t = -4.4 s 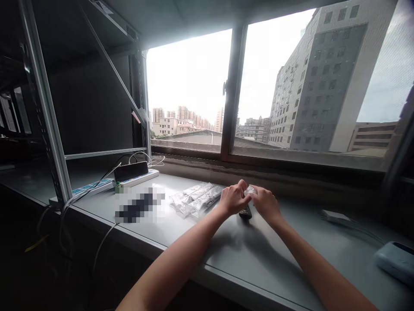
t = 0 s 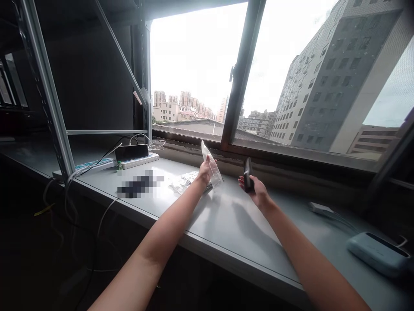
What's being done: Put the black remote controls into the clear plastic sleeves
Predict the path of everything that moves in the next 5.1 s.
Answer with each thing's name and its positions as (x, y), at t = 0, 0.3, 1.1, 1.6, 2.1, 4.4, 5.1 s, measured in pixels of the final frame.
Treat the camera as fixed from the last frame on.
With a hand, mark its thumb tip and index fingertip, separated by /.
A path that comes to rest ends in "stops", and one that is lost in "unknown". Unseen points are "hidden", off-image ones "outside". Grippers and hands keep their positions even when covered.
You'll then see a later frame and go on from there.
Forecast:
black remote control: (248, 175) (252, 176) (251, 172) (250, 174) (258, 176) (228, 190) (227, 179)
clear plastic sleeve: (212, 165) (213, 165) (213, 167) (213, 167) (214, 166) (194, 168) (202, 161)
left hand: (208, 153)/(215, 159) (209, 154)/(215, 159) (211, 155)/(216, 160) (211, 155)/(216, 160) (211, 155)/(216, 160) (185, 155)/(198, 156) (212, 156)/(215, 158)
right hand: (248, 177)/(245, 177) (254, 175)/(250, 175) (246, 171)/(248, 172) (244, 177)/(252, 171) (260, 177)/(256, 176) (235, 198)/(229, 187) (227, 186)/(229, 179)

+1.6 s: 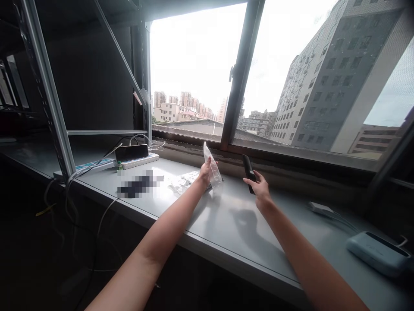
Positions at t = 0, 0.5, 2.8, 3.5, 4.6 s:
black remote control: (250, 174) (258, 176) (228, 190) (227, 179) (229, 174)
clear plastic sleeve: (213, 167) (213, 167) (194, 168) (202, 161) (222, 162)
left hand: (211, 155)/(215, 160) (211, 155)/(216, 161) (184, 155)/(198, 156) (211, 156)/(215, 159) (227, 167)/(234, 169)
right hand: (244, 177)/(252, 171) (260, 177)/(256, 176) (234, 198)/(228, 187) (227, 186)/(229, 179) (229, 184)/(235, 163)

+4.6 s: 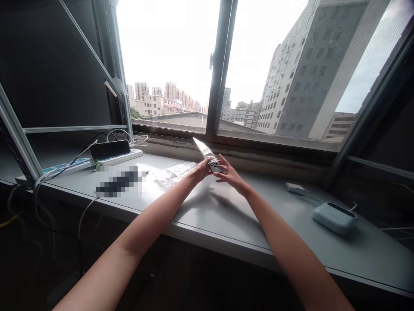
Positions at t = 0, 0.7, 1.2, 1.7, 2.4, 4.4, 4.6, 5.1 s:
black remote control: (213, 164) (202, 168) (207, 165) (201, 170) (201, 171) (208, 180) stops
clear plastic sleeve: (206, 154) (198, 162) (207, 163) (201, 170) (202, 173) (207, 182) (205, 185) (203, 185)
left hand: (211, 158)/(218, 160) (196, 155)/(205, 152) (201, 153)/(212, 155) (191, 154)/(200, 153) (188, 154)/(204, 156) unknown
right hand: (212, 173)/(218, 153) (205, 182)/(206, 162) (210, 171)/(209, 163) (208, 181)/(204, 167) (206, 181)/(201, 170) (214, 187)/(202, 181) (212, 189)/(200, 186) (204, 197)/(199, 200)

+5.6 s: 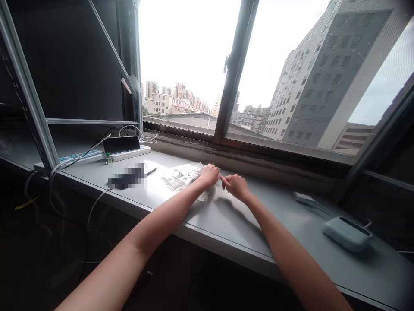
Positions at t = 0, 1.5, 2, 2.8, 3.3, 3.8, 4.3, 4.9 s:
left hand: (218, 175)/(216, 176) (225, 190)/(225, 193) (225, 191)/(226, 193) (227, 189)/(225, 192) (225, 189)/(227, 189) (122, 145)/(126, 137) (115, 142)/(117, 136) (112, 149)/(121, 141)
right hand: (218, 176)/(222, 192) (232, 187)/(230, 191) (231, 188)/(230, 191) (231, 185)/(230, 191) (230, 188)/(229, 192) (226, 184)/(225, 193) stops

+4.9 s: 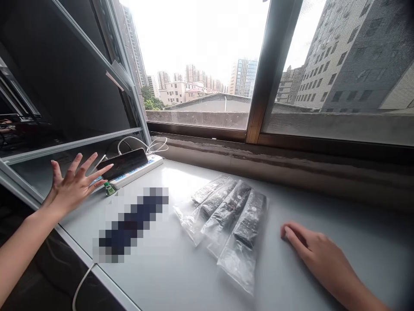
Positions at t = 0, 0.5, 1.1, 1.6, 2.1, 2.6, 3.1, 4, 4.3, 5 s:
black remote control: (250, 219) (250, 219) (250, 219) (250, 219) (250, 219) (254, 222) (258, 227) (258, 196) (258, 197) (260, 189)
clear plastic sleeve: (244, 239) (244, 239) (244, 239) (244, 239) (244, 239) (251, 239) (256, 242) (266, 203) (270, 223) (263, 194)
left hand: (105, 179)/(114, 166) (88, 182)/(85, 163) (98, 181)/(105, 166) (235, 192)/(231, 190) (267, 199)/(260, 191) (261, 194)/(253, 189) (266, 201)/(252, 197) (247, 173)/(245, 176) (246, 175)/(247, 177) (250, 173)/(251, 177)
right hand: (287, 229)/(287, 244) (288, 233)/(277, 226) (294, 234)/(278, 229) (301, 234)/(285, 236) (303, 234)/(292, 241) (294, 232)/(285, 239) (292, 237)/(283, 243) (300, 239)/(297, 232) (300, 239)/(297, 227) (295, 236)/(282, 222)

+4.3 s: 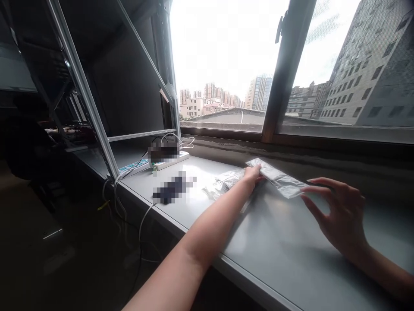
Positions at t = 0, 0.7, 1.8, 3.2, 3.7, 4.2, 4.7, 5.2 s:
black remote control: (270, 175) (271, 168) (275, 173) (297, 169) (284, 174) (279, 180) (289, 186) (298, 187)
clear plastic sleeve: (276, 178) (273, 169) (280, 175) (299, 170) (284, 172) (271, 174) (285, 179) hidden
left hand: (260, 164)/(261, 166) (264, 163)/(265, 166) (259, 165)/(263, 165) (271, 160)/(294, 163) (260, 160)/(284, 161) (246, 163)/(262, 164) (270, 170)/(294, 171) unknown
right hand: (300, 194)/(299, 190) (298, 195)/(288, 187) (305, 192)/(297, 190) (315, 190)/(304, 189) (303, 193)/(298, 194) (304, 199)/(300, 196) (300, 194)/(292, 197) (316, 194)/(308, 192)

